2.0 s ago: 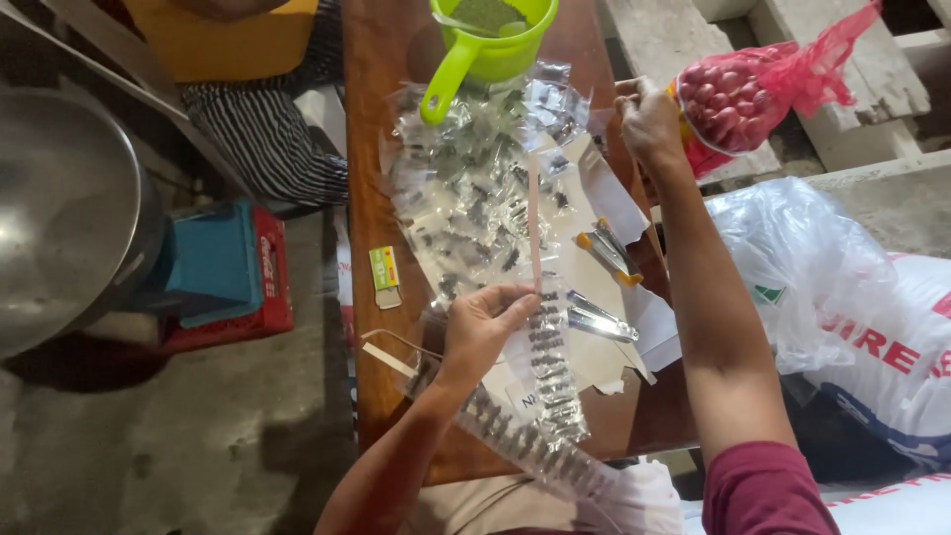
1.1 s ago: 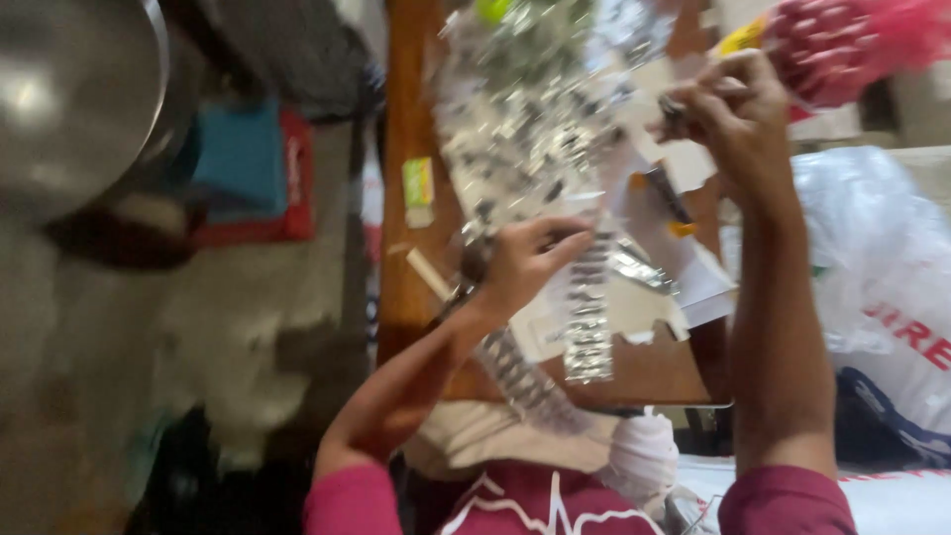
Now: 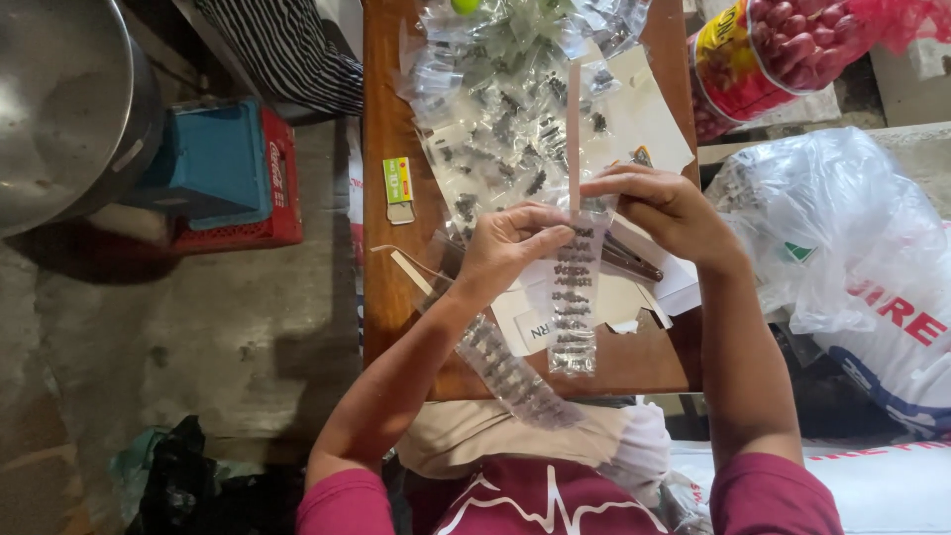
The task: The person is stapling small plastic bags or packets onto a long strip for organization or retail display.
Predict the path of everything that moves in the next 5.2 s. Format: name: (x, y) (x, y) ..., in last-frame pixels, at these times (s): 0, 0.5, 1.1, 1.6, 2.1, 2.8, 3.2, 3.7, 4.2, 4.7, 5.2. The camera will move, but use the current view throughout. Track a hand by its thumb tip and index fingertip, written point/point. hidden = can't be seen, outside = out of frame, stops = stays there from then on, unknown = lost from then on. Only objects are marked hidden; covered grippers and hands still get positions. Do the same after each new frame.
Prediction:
purple and chrome stapler: (630, 259) (630, 259) (630, 259) (630, 259) (630, 259) (631, 209) (622, 194) (607, 205) (596, 208) (601, 217) (626, 256)
small clear packet of peppercorns: hidden (598, 195) (570, 201) (571, 212) (568, 215) (578, 213) (579, 217) hidden hidden hidden (576, 214)
right hand: (608, 206)/(584, 193) (608, 188)/(601, 179) (566, 197)/(573, 183) (563, 203)/(572, 191) (558, 205)/(566, 190) (634, 234)/(621, 202) (609, 223)/(594, 179) (583, 238)/(575, 188) (570, 233)/(577, 211) (573, 233)/(578, 208) (603, 281)/(614, 234)

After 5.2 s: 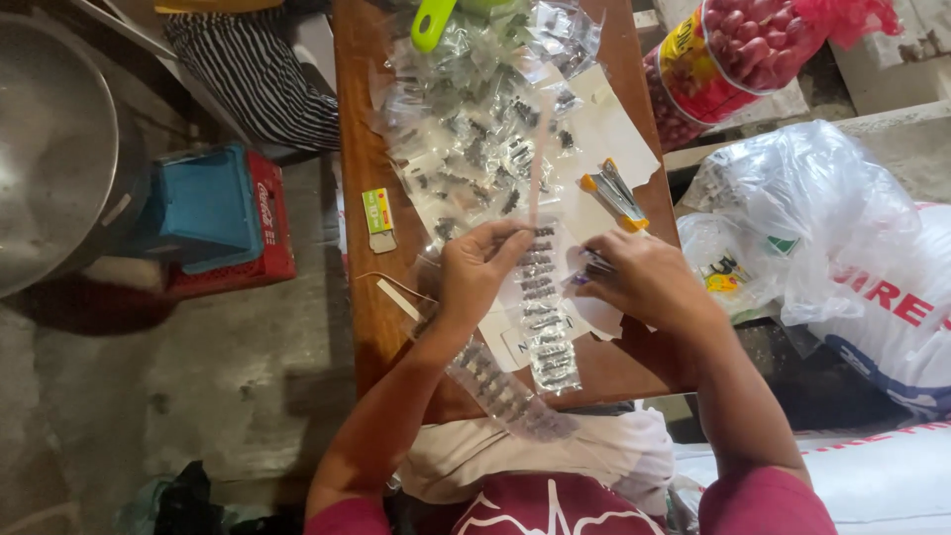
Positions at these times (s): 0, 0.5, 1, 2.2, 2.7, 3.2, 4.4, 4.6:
cardboard strip with stapled packets and a long bare end: (539, 288) (333, 313) outside (255, 526) (283, 468) (423, 481) (539, 266) (533, 259)
packet strip with looped cardboard end: (487, 380) (487, 380) (463, 364) (507, 325) stops
small clear packet of peppercorns: hidden hidden hidden hidden hidden (439, 185) (543, 164) (532, 170)
left hand: (535, 234)/(535, 227) (330, 309)/(315, 288) outside outside/(244, 510) (260, 481)/(274, 460) (411, 489)/(435, 456) (515, 219)/(515, 209) (514, 213)/(509, 202)
right hand: (579, 293)/(585, 247) (605, 235)/(606, 205) (511, 410)/(460, 384) (418, 279)/(403, 268) (426, 271)/(429, 250) (461, 187)/(473, 182) (561, 162)/(565, 137) (548, 174)/(552, 144)

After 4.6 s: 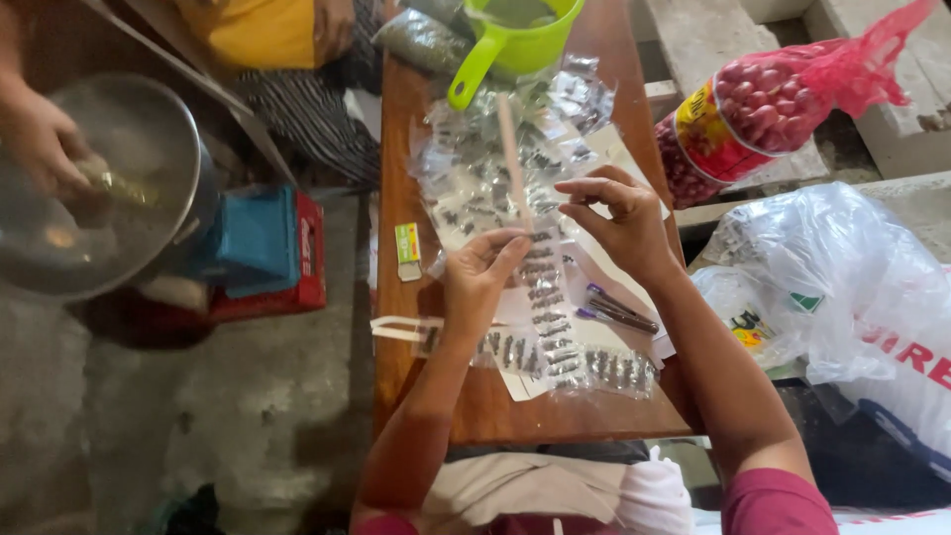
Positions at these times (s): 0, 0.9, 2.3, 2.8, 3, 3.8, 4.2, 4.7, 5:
cardboard strip with stapled packets and a long bare end: (542, 282) (540, 298) (536, 308) (538, 308) (542, 311) (539, 311) stops
purple and chrome stapler: (615, 311) (615, 311) (615, 311) (608, 257) (617, 217) (586, 226) (570, 245) (565, 249) (561, 248)
small clear packet of peppercorns: (544, 205) (538, 237) (536, 252) hidden hidden hidden hidden hidden hidden
left hand: (526, 240)/(523, 232) (541, 250)/(540, 242) (532, 246)/(530, 239) (535, 248)/(529, 242) (540, 253)/(535, 244) stops
right hand: (558, 208)/(561, 183) (537, 223)/(548, 213) (596, 280)/(593, 264) (603, 281)/(592, 243) (622, 217)/(601, 183) (568, 257)/(566, 210) (547, 277)/(545, 238) (544, 275)/(545, 247) (542, 270)/(546, 245)

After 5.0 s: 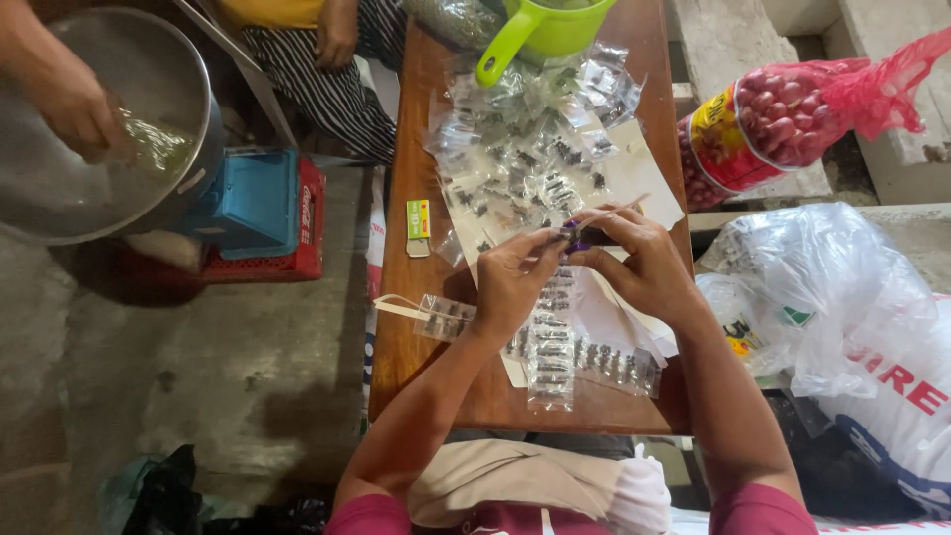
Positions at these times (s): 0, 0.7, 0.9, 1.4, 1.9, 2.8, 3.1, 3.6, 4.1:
cardboard strip with stapled packets and a long bare end: (553, 303) (560, 307) (558, 308) (550, 300) (501, 289) (523, 299) (522, 303) (533, 314) (553, 326)
purple and chrome stapler: (590, 236) (588, 239) (605, 245) (601, 309) stops
small clear packet of peppercorns: hidden hidden hidden hidden hidden (624, 86) (640, 72) (568, 260) (594, 257)
left hand: (565, 245)/(565, 231) (569, 249)/(567, 235) (567, 247)/(563, 235) (542, 265)/(539, 259) (490, 266)/(490, 258) (514, 268)/(512, 258) (517, 259)/(517, 251) (548, 266)/(541, 259) (566, 287)/(563, 279)
right hand: (567, 257)/(573, 233) (569, 255)/(575, 240) (585, 274)/(597, 230) (595, 290)/(608, 247) (638, 129)/(622, 122) (647, 85)/(646, 67) (681, 62)/(673, 58) (585, 246)/(590, 244) (599, 244)/(602, 235)

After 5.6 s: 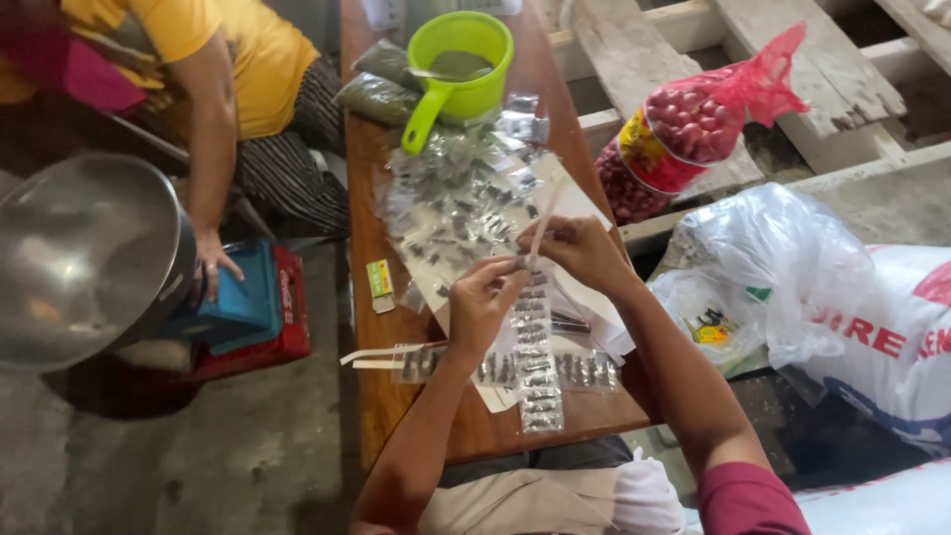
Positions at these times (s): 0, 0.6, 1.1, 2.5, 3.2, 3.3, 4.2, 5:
cardboard strip with stapled packets and a long bare end: (532, 327) (528, 336) (527, 336) (508, 320) (517, 321) (516, 322) (510, 327) (516, 330)
small clear packet of peppercorns: (528, 260) (526, 268) (526, 270) (562, 211) (519, 260) (518, 260) (509, 266) (514, 267)
left hand: (532, 276)/(527, 264) (527, 282)/(520, 271) (529, 286)/(521, 274) (498, 271)/(496, 263) (512, 274)/(511, 266) stops
right hand: (519, 245)/(519, 238) (522, 262)/(520, 255) (515, 266)/(517, 259) (576, 194)/(579, 202) (519, 251)/(526, 242) (517, 250)/(526, 242) (502, 260)/(511, 249) (504, 259)/(511, 261)

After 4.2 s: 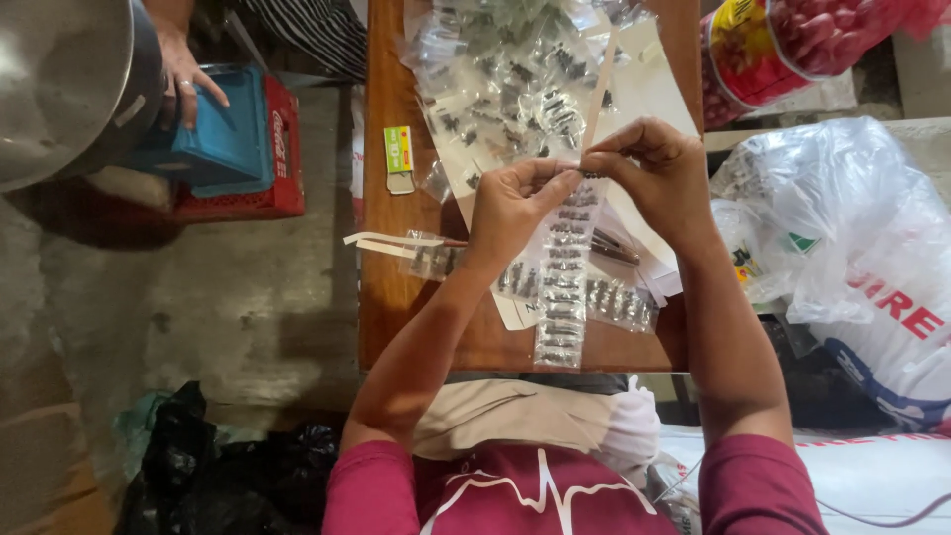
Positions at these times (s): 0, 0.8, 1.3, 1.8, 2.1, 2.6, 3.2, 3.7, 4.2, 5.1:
cardboard strip with stapled packets and a long bare end: (566, 253) (573, 257) (570, 256) (570, 256) (568, 257) (569, 242) (565, 243) (573, 250) (576, 252) (587, 261)
purple and chrome stapler: (615, 248) (615, 248) (615, 248) (615, 248) (615, 248) (606, 249) (677, 170) (630, 193) (625, 189) (622, 182)
left hand: (581, 176)/(580, 167) (585, 180)/(581, 171) (580, 180)/(579, 171) (581, 178)/(580, 171) (583, 181)/(582, 174) (574, 180)/(577, 175) (582, 181)/(582, 176) (598, 184)/(598, 175) (597, 188)/(595, 179) (605, 188)/(607, 178)
right hand: (579, 163)/(595, 150) (582, 162)/(590, 166) (612, 140)/(600, 144) (587, 164)/(589, 159) (593, 157)/(594, 157) (592, 258)/(598, 210) (685, 178)/(674, 140) (596, 210)/(609, 156) (603, 199)/(610, 166) (610, 196)/(618, 179)

